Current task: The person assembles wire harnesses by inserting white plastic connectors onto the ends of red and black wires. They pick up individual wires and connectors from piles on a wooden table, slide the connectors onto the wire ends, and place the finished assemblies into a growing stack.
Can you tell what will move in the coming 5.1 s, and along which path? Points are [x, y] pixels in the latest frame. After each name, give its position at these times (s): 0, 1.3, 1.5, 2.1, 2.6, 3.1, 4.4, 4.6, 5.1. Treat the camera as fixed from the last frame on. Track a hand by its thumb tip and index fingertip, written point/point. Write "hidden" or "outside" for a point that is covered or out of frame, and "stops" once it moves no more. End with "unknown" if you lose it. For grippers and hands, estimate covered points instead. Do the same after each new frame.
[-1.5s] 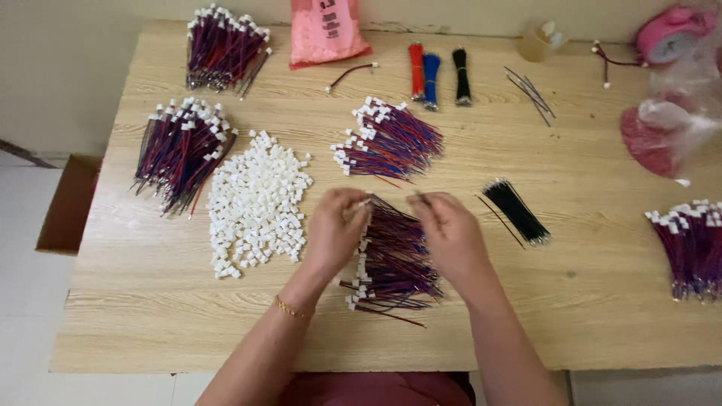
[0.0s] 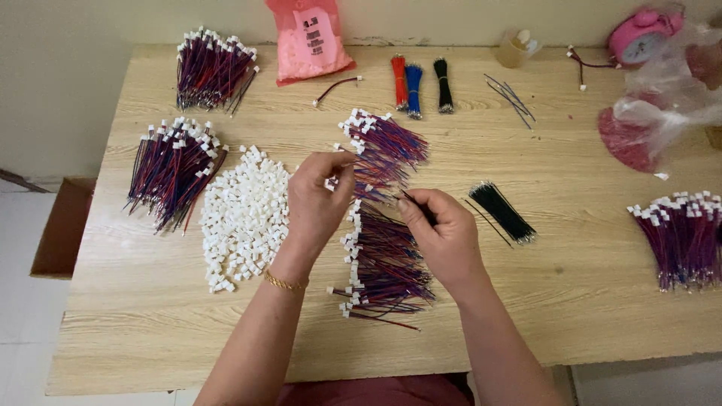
small bunch of black wires: [419, 206] [417, 218] [414, 220] [436, 212] [417, 220] [414, 222] [406, 223] stops
red and blue wires with white connector: [353, 184] [373, 222] [375, 222] [374, 221] hidden hidden hidden hidden hidden
red and blue wires with white connector: hidden hidden hidden hidden [376, 208] [381, 202] [367, 219] [368, 221] [371, 228]
left hand: [347, 168]/[353, 160] [376, 217]/[382, 208] [377, 218]/[382, 209] [357, 227]/[358, 215] [368, 210]/[362, 205] [377, 209]/[384, 199] [369, 217]/[376, 201] [371, 219]/[376, 204] [374, 225]/[380, 212]
right hand: [405, 202]/[401, 201] [402, 220]/[404, 219] [397, 222]/[401, 221] [423, 200]/[408, 206] [403, 215]/[401, 216] [402, 219]/[400, 217] [391, 220]/[393, 217] [391, 221]/[393, 219] [389, 226]/[390, 227]

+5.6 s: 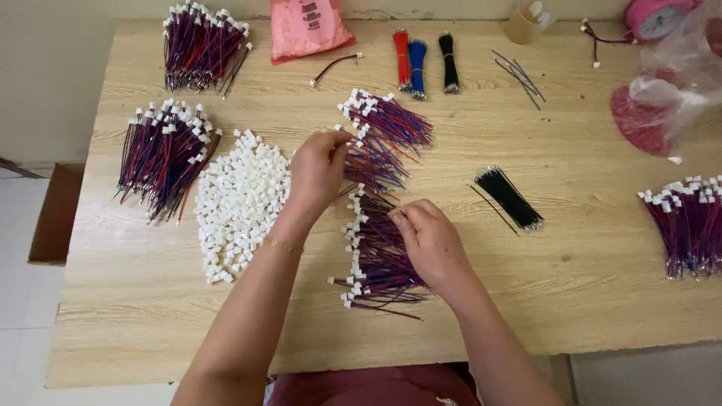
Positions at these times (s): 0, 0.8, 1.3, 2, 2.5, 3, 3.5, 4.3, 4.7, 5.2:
single black wire: [494, 209] [494, 209] [494, 209] [494, 209] [494, 209] [494, 209] [486, 201] [473, 189] [459, 185] [434, 206]
small bunch of black wires: [406, 218] [421, 191] [430, 204] [424, 218] [419, 227] [417, 225] hidden hidden hidden hidden
red and blue wires with white connector: hidden [367, 142] [378, 143] [376, 205] [377, 216] [384, 217] [389, 233] hidden hidden hidden
red and blue wires with white connector: hidden hidden hidden hidden hidden hidden hidden [377, 140] [369, 125] [363, 190]
left hand: [347, 146]/[351, 138] [357, 133]/[357, 124] [366, 136]/[365, 133] [371, 204]/[381, 190] [377, 211]/[387, 199] [385, 214]/[392, 203] [379, 234]/[382, 223] [375, 137]/[364, 128] [366, 118]/[367, 110] [363, 184]/[361, 172]
right hand: [393, 214]/[391, 215] [409, 187]/[407, 186] [417, 202]/[413, 199] [409, 213]/[409, 211] [401, 223]/[404, 220] [400, 222]/[402, 219] [472, 201]/[475, 195] [476, 185]/[477, 188] [448, 183]/[445, 180] [417, 199]/[417, 199]

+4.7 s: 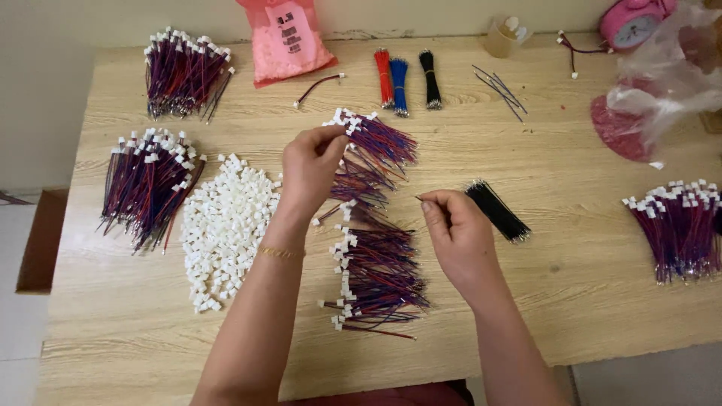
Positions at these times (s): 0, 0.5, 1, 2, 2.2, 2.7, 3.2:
single black wire: [438, 205] [410, 232] [390, 240] [386, 240] [383, 245] [381, 239] hidden
red and blue wires with white connector: [347, 147] [341, 216] [358, 226] [367, 237] [365, 243] [373, 240] hidden
left hand: [344, 141]/[346, 132] [340, 210]/[337, 198] [350, 217]/[358, 207] [359, 233]/[367, 222] [362, 240]/[367, 231] [347, 246]/[350, 240] [334, 214]/[339, 204]
right hand: [426, 203]/[424, 200] [393, 224]/[393, 223] [377, 234]/[378, 233] [376, 241]/[378, 242] [371, 244]/[372, 246] [384, 236]/[387, 222] [384, 248]/[380, 240]

